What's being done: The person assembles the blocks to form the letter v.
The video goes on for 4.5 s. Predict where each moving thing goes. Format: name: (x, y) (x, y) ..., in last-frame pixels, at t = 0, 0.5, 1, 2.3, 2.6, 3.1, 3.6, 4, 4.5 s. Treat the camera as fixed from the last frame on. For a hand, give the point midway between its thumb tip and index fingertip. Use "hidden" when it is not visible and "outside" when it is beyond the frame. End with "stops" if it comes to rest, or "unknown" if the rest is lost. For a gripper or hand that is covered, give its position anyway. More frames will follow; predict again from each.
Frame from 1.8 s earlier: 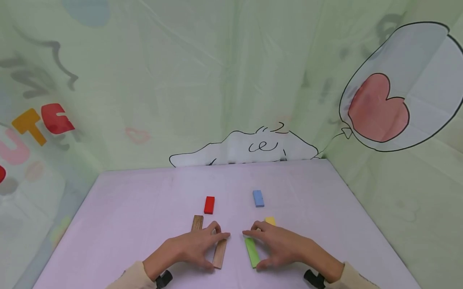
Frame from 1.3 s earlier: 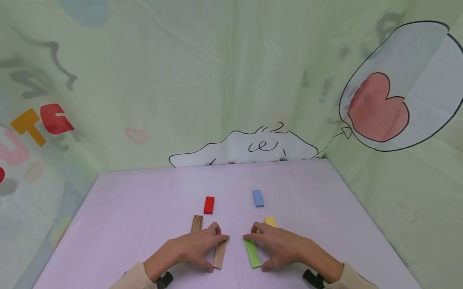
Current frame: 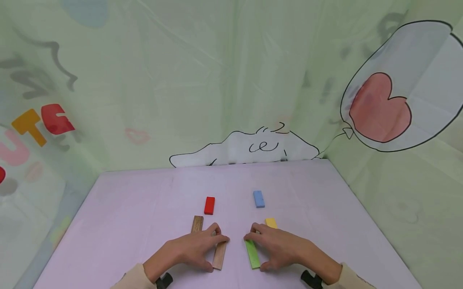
light wooden block: (219, 255) (219, 252) (220, 243) (226, 235) stops
green block: (252, 254) (250, 250) (248, 245) (240, 234) stops
left hand: (234, 255) (232, 252) (232, 241) (237, 235) stops
right hand: (261, 255) (258, 251) (256, 246) (250, 234) (250, 233) (250, 234) stops

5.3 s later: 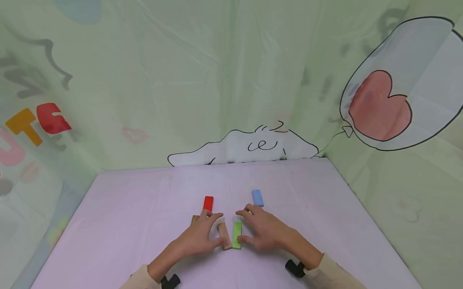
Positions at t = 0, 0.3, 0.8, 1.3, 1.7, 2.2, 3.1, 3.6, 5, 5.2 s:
blue block: (258, 197) (258, 197) (258, 197) (258, 197) (258, 197) (258, 197) (257, 198) (257, 198) (250, 199) (247, 199)
left hand: (236, 227) (233, 224) (245, 247) (250, 264) (248, 256) (244, 253) (243, 250) (242, 251) stops
right hand: (248, 225) (255, 211) (265, 199) (265, 199) (265, 198) (266, 199) (267, 198) (267, 198) (259, 200) (258, 200)

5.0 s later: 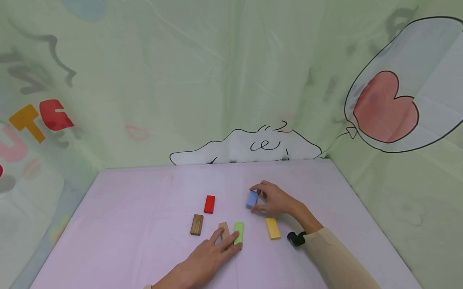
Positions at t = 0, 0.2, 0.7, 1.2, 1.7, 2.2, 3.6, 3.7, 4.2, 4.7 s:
blue block: (252, 199) (250, 199) (247, 200) (244, 205) (242, 208) (242, 212) stops
left hand: (244, 256) (244, 255) (250, 257) (251, 261) (250, 263) unknown
right hand: (261, 200) (260, 200) (256, 201) (253, 204) (251, 209) (250, 213) (251, 215) (251, 215) (252, 214) (265, 215)

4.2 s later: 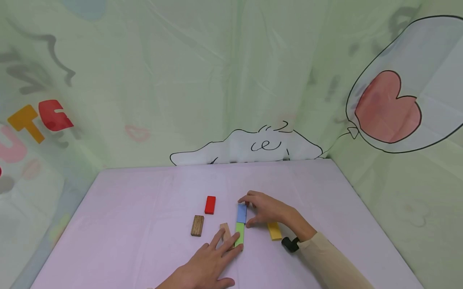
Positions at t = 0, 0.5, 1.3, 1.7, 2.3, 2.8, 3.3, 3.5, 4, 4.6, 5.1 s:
yellow block: (275, 231) (275, 231) (275, 231) (275, 229) (271, 228) (265, 217) (260, 208) (258, 205) (254, 200) (251, 197) (248, 198)
right hand: (253, 215) (266, 215) (281, 233) (283, 232) (280, 230) (274, 218) (270, 209) (268, 206) (264, 201) (260, 198) (257, 199)

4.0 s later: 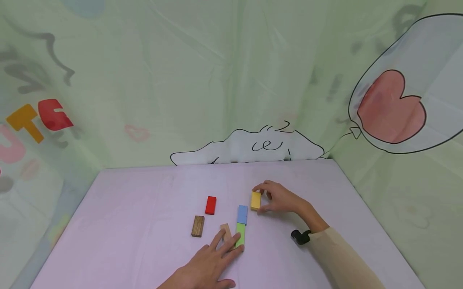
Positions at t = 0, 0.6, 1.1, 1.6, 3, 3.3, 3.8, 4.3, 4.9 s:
yellow block: (255, 201) (252, 198) (249, 198) (247, 198) stops
right hand: (265, 202) (261, 199) (258, 200) (261, 199) (256, 200) (256, 200) (257, 200) (253, 219) (251, 223)

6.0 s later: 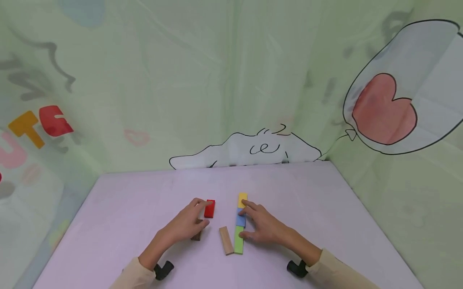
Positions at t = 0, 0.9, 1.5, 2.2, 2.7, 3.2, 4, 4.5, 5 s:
red block: (210, 209) (210, 209) (210, 208) (210, 205) (214, 208) (216, 215) (218, 217) stops
left hand: (221, 212) (221, 207) (221, 208) (222, 206) (226, 209) (227, 215) (230, 219) stops

